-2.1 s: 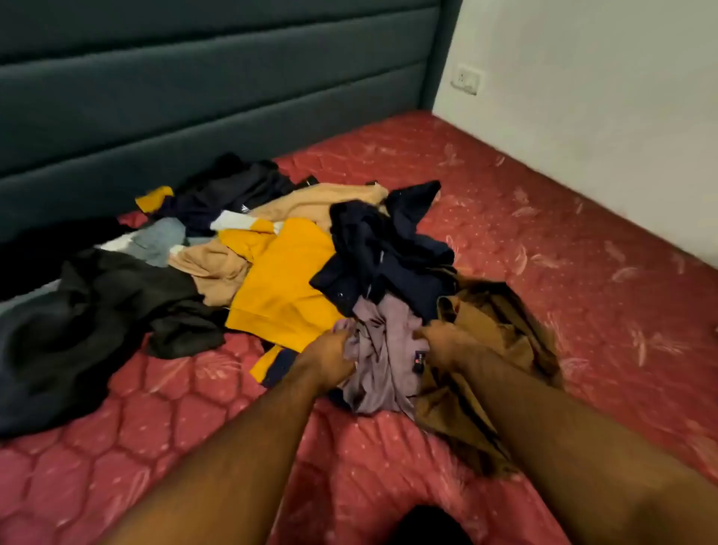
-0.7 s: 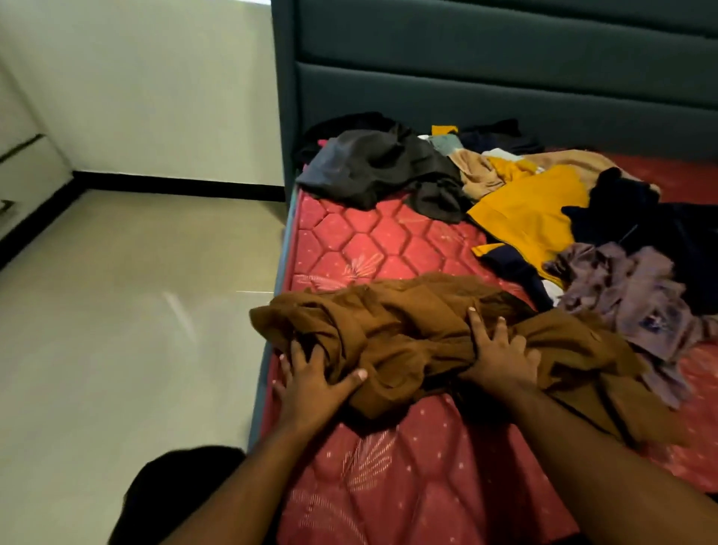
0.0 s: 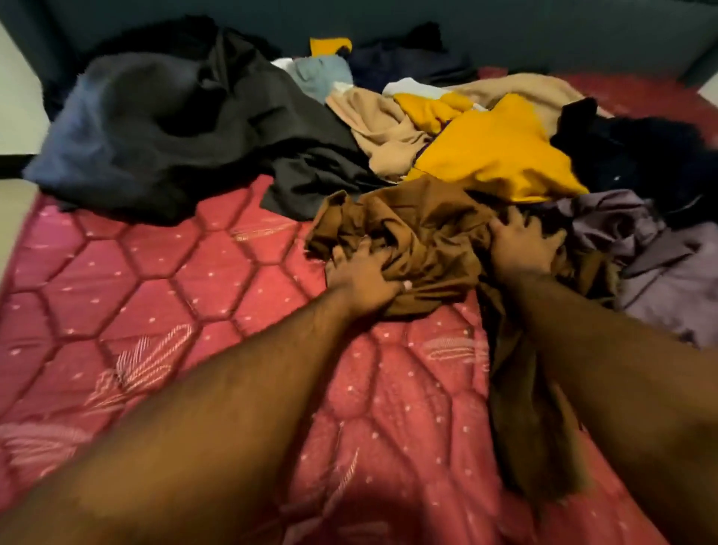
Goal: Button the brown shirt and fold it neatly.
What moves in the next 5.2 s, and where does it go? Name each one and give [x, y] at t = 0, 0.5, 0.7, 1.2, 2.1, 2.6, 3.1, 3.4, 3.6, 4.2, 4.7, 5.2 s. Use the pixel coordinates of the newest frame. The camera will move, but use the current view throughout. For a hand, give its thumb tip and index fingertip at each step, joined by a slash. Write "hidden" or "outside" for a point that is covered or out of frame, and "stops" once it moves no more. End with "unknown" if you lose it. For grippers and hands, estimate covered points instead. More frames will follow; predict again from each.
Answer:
brown button-up shirt: [449, 258] outside outside outside hidden hidden outside outside hidden hidden hidden hidden
left hand: [411, 286]/[394, 249] outside outside outside unknown
right hand: [492, 245]/[488, 221] outside outside outside unknown

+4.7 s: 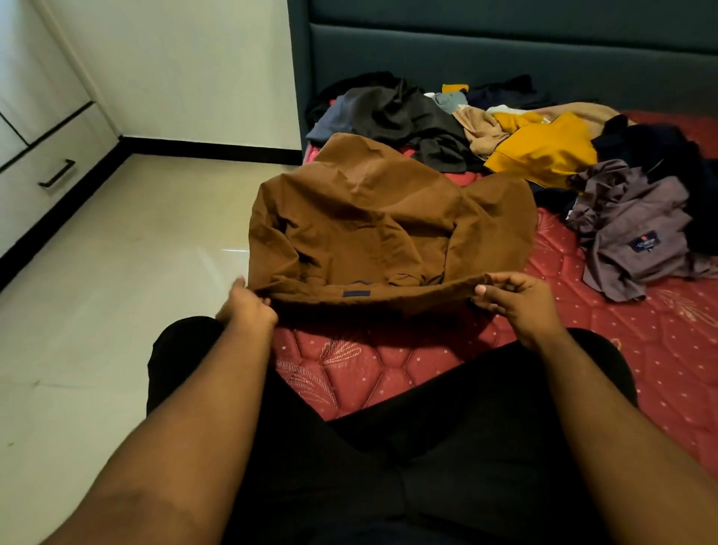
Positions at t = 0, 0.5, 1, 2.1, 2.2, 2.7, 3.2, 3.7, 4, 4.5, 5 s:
brown button-up shirt: [387, 230] [405, 249] [405, 242] [388, 196] [387, 203] [386, 253] [380, 236] [386, 251] [390, 256] stops
left hand: [248, 276]/[245, 284] [380, 346]/[392, 298] [371, 328]/[360, 316] [319, 185]/[320, 185] [275, 203]/[276, 206] [290, 297]/[276, 294] [255, 285]/[252, 272] [364, 355]/[364, 339] [377, 351]/[377, 338] [371, 335]/[363, 328] [372, 327]/[361, 323]
right hand: [473, 290]/[477, 281] [424, 370]/[414, 366] [406, 310]/[405, 308] [429, 196]/[419, 181] [461, 194]/[456, 180] [379, 361]/[384, 334] [425, 320]/[415, 299] [386, 354]/[392, 324] [422, 368]/[412, 334] [377, 323]/[382, 296] [399, 329]/[404, 308]

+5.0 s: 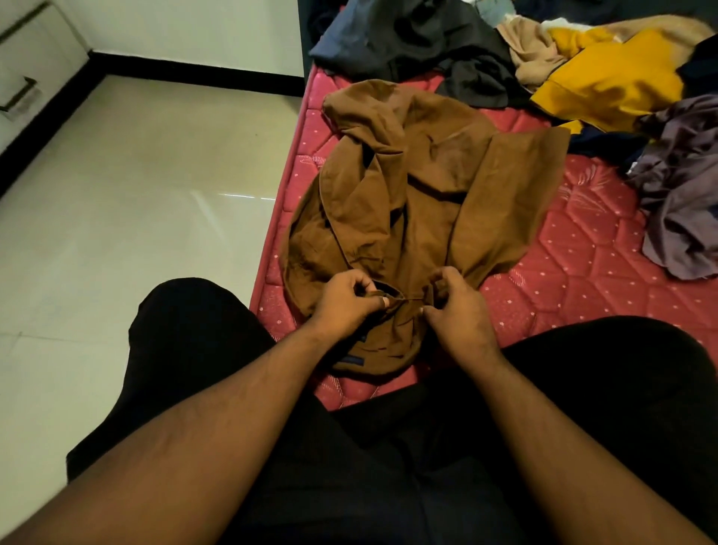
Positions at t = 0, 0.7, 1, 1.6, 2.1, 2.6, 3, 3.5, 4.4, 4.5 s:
left hand: [385, 301]/[373, 297] [371, 300]/[375, 292] [378, 312]/[386, 304] [371, 307]/[365, 310] [376, 308]/[383, 303] [381, 318]/[382, 306] [381, 311]/[376, 313] [380, 313]/[390, 272] [356, 308]/[358, 312] [355, 317]/[349, 315]
right hand: [419, 306]/[427, 281] [401, 307]/[379, 302] [396, 295]/[380, 288] [394, 314]/[378, 317] [391, 309]/[381, 307] [394, 313]/[381, 295] [384, 310]/[379, 303] [390, 306]/[387, 302] [376, 324]/[372, 318] [379, 326]/[373, 312]

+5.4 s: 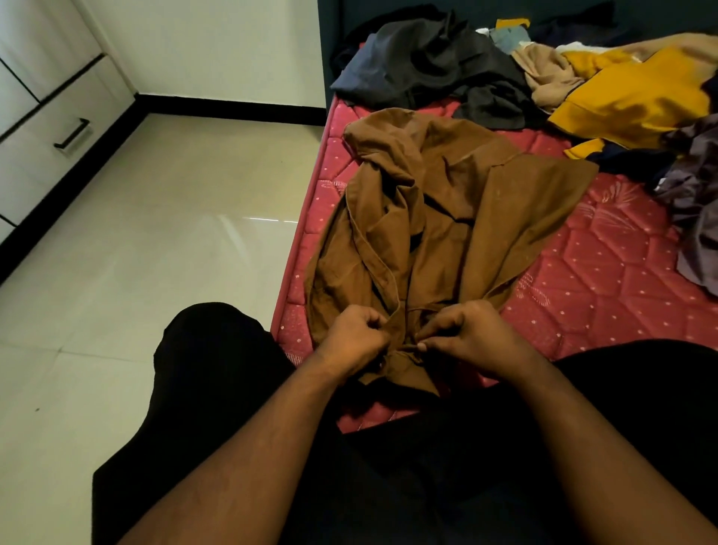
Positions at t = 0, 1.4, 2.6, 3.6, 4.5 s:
left hand: [391, 339]/[393, 337] [413, 317]/[411, 314] [407, 278]/[381, 293] [420, 288]/[425, 284] [420, 286]/[430, 288]
right hand: [420, 346]/[413, 338] [415, 319]/[406, 288] [453, 314]/[440, 308] [442, 292]/[438, 270] [435, 295]/[434, 279]

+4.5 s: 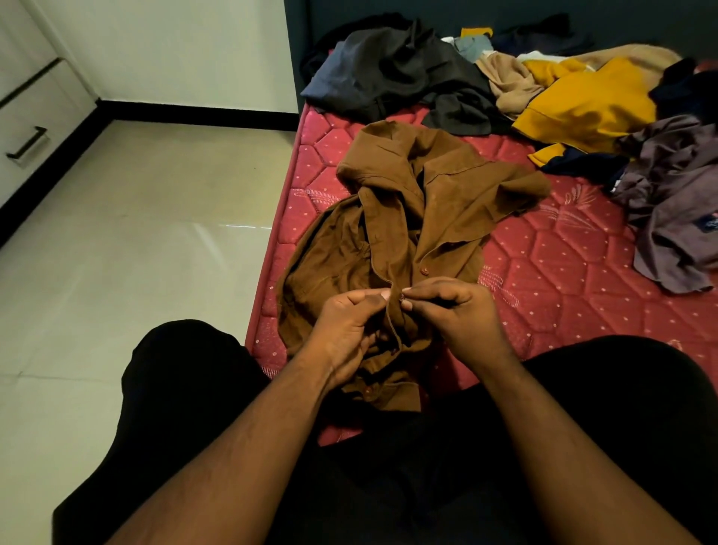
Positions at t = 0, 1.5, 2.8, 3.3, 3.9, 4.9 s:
left hand: [390, 295]/[400, 295] [395, 334]/[391, 324] [393, 287]/[395, 265] [397, 282]/[397, 268] [397, 280]/[392, 278] [387, 288]/[397, 283]
right hand: [404, 303]/[402, 288] [404, 318]/[405, 308] [417, 270]/[421, 270] [408, 273]/[410, 275] [402, 278]/[403, 279] [400, 280]/[398, 283]

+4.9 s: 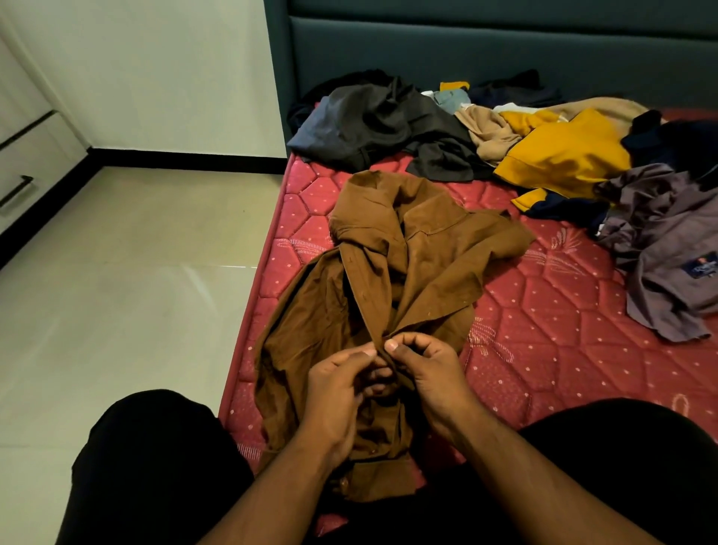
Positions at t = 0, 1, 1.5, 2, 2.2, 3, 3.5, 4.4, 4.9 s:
left hand: [372, 352]/[382, 345] [372, 349]/[379, 344] [371, 348]/[371, 349] [373, 351]/[379, 353] [370, 347]/[376, 350] [369, 337]/[379, 347] [384, 361]/[394, 355] [343, 355]/[341, 369] [340, 324]/[338, 331]
right hand: [385, 343]/[383, 347] [385, 346]/[383, 349] [375, 371]/[376, 341] [391, 348]/[379, 345] [386, 349]/[382, 344] [380, 355]/[369, 352] [432, 330]/[447, 329] [376, 376]/[375, 366] [375, 354]/[370, 344]

